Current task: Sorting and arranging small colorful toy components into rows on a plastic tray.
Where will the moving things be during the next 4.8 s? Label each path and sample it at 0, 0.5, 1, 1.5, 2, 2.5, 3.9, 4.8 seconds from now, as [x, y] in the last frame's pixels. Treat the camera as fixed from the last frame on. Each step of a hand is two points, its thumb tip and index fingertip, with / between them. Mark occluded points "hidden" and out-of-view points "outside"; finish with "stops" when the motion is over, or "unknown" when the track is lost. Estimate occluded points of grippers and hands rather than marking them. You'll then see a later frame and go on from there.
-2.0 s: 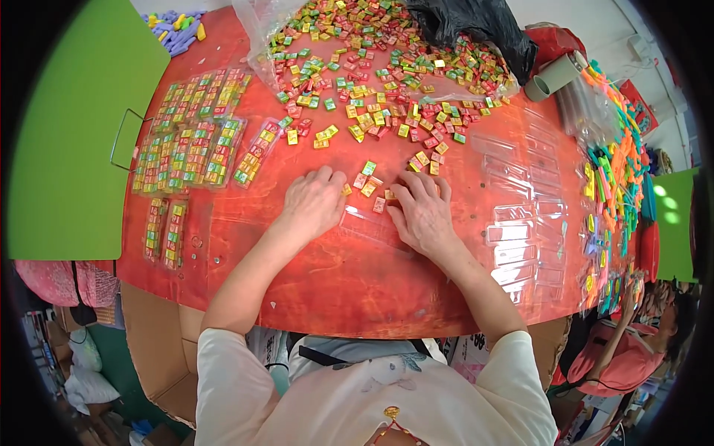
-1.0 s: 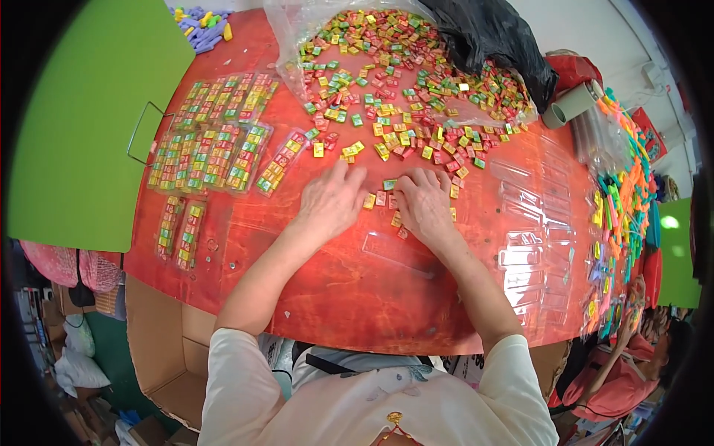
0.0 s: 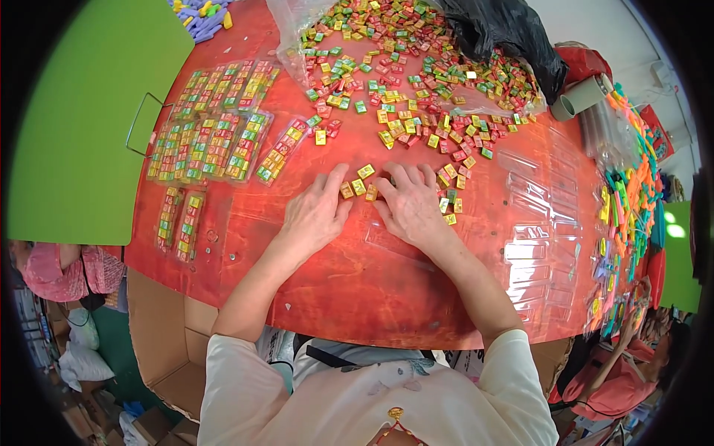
small yellow block: [346, 191] [352, 207] [353, 211] [353, 211] [353, 211] [353, 211] hidden hidden
small yellow block: [371, 193] [369, 206] [366, 213] [366, 213] [366, 213] [366, 213] hidden [360, 210]
small green block: hidden hidden hidden hidden [397, 179] [398, 180] [354, 213] hidden
left hand: [348, 203]/[344, 168] [346, 216]/[345, 198] [324, 153]/[315, 134] [332, 156]/[326, 136] [332, 192]/[327, 181] [333, 215]/[334, 194] [339, 228]/[338, 212] [356, 222]/[352, 202]
right hand: [383, 201]/[381, 183] [381, 215]/[376, 197] [390, 203]/[388, 188] [389, 212]/[388, 199] [384, 216]/[393, 206] [405, 216]/[407, 196] [372, 219]/[368, 202] [435, 211]/[437, 196]

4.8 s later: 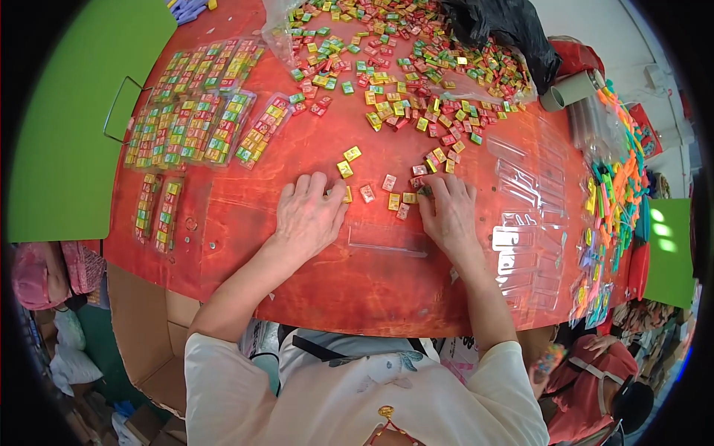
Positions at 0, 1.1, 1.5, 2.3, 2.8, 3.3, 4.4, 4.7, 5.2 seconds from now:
clear plastic tray: [388, 240] [388, 240] [388, 240] [388, 240] [388, 240] [388, 240] [388, 240] [397, 233] [402, 233]
small yellow block: [347, 194] [338, 203] [340, 203] [344, 203] [344, 203] [351, 209] [365, 222] [396, 235] [397, 235]
small green block: hidden hidden hidden [333, 207] [333, 207] hidden hidden [386, 234] [388, 233]
small green block: [424, 191] [353, 197] [355, 196] [356, 197] [356, 197] [363, 204] [377, 219] [407, 237] [406, 238]
small red block: [367, 193] [366, 195] [369, 194] [369, 194] [369, 194] [375, 202] [388, 218] [416, 239] [415, 238]
left hand: [342, 207]/[338, 187] [336, 215]/[332, 195] [349, 213]/[350, 183] [326, 223]/[322, 179] [307, 234]/[307, 196] [320, 226]/[317, 191] [345, 229]/[354, 209] [377, 242]/[393, 214] [374, 258]/[383, 213]
right hand: [423, 197]/[426, 181] [373, 206]/[367, 178] [393, 205]/[392, 181] [395, 194]/[398, 180] [389, 201]/[388, 181] [379, 205]/[371, 181] [390, 223]/[389, 208] [422, 248]/[424, 227] [434, 244]/[436, 233]

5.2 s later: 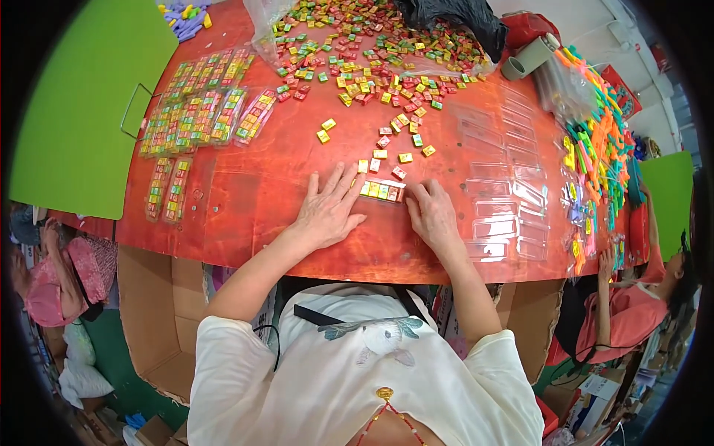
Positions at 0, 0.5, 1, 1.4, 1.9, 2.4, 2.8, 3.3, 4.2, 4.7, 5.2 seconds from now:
green cup: [513, 68] [513, 68] [513, 68] [513, 68] [513, 68] [513, 68] [513, 68] [511, 75] [560, 88] hidden hidden
clear plastic tray: [379, 191] [371, 194] [382, 196] [266, 180] [211, 184] [202, 194] stops
left hand: [358, 218]/[361, 174] [348, 224]/[348, 180] [362, 210]/[373, 184] [259, 197]/[258, 175] [218, 200]/[208, 179] [320, 161]/[318, 129] [340, 139]/[333, 107] [332, 149]/[323, 118] [331, 142]/[324, 112] [344, 132]/[336, 104] [342, 132]/[333, 105]
right hand: [410, 198]/[410, 187] [401, 209]/[398, 198] [412, 199]/[410, 191] [414, 201]/[410, 192] [417, 205]/[413, 195] [413, 188]/[412, 179] [483, 101]/[494, 86] [501, 75]/[532, 76] [532, 119]/[574, 46] unknown

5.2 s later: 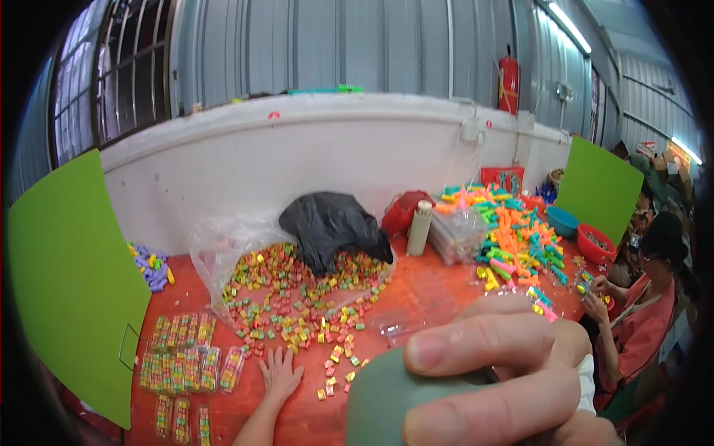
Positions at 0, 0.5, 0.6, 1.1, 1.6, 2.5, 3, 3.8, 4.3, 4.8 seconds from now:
green cup: [402, 401] [425, 229] [428, 240] [421, 252] [410, 254] stops
clear plastic tray: hidden hidden hidden hidden hidden hidden hidden [442, 375] [436, 361] [420, 390]
clear plastic tray: hidden hidden hidden hidden hidden hidden hidden hidden [446, 376] [429, 399]
left hand: [303, 368]/[288, 349] [303, 374]/[290, 353] [299, 376]/[286, 355] [311, 373]/[302, 347] [334, 346]/[329, 328] [309, 317]/[301, 299] [325, 373]/[318, 351] [338, 411]/[318, 385] [349, 389]/[339, 364] [365, 373]/[365, 350]
right hand: outside/[437, 385] [417, 240]/[428, 211] [420, 245]/[436, 224] [412, 257]/[428, 241] [354, 306]/[346, 290] [307, 305]/[307, 290] [327, 362]/[320, 341] [329, 389]/[324, 369] [432, 380]/[431, 360] [409, 413]/[407, 392]

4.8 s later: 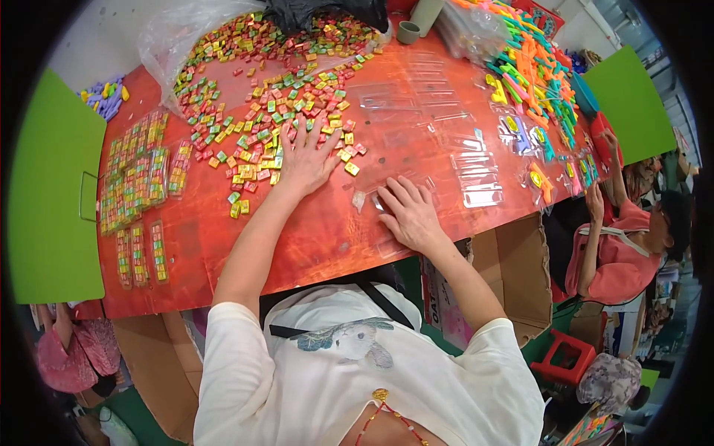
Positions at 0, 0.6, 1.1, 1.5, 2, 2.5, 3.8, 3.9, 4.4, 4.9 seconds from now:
clear plastic tray: [399, 190] [323, 206] [288, 200] stops
clear plastic tray: [407, 204] [324, 224] [300, 218] [308, 216] stops
clear plastic tray: hidden hidden [310, 239] [326, 233] stops
left hand: [337, 157]/[339, 128] [321, 269]/[304, 228] [306, 260]/[288, 221] [248, 205]/[248, 182] [243, 194]/[240, 176] [239, 210]/[236, 191] [250, 178]/[248, 169] [248, 181]/[247, 173] [235, 192]/[235, 176] [243, 204]/[237, 190]
right hand: [382, 217]/[384, 189] [312, 232]/[303, 208] [324, 223]/[316, 207] [274, 178]/[260, 169] [274, 177]/[261, 171] [274, 184]/[267, 175] [290, 169]/[280, 167] [287, 171]/[279, 169] [265, 162]/[254, 162] [285, 167]/[277, 155]

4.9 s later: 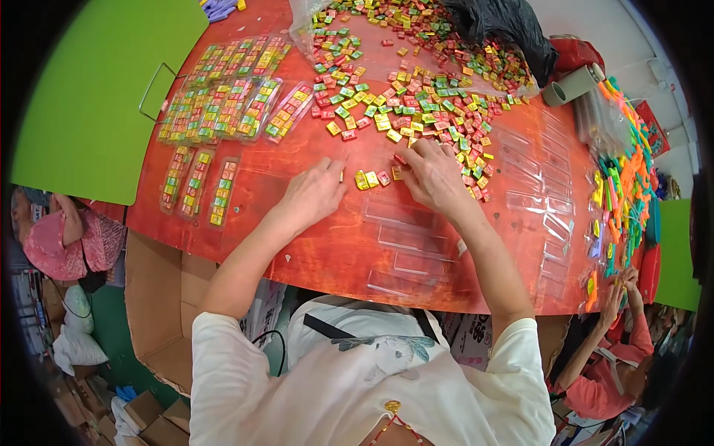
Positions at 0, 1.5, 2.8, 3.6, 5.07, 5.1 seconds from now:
left hand: [340, 186]/[339, 167] [354, 184]/[350, 171] [381, 335]/[406, 318] [367, 299]/[381, 273] [374, 191]/[374, 173] [371, 192]/[371, 174]
right hand: [404, 171]/[401, 154] [390, 181]/[393, 158] [447, 331]/[444, 326] [427, 265]/[424, 265] [398, 182]/[393, 166] [396, 182]/[390, 166]

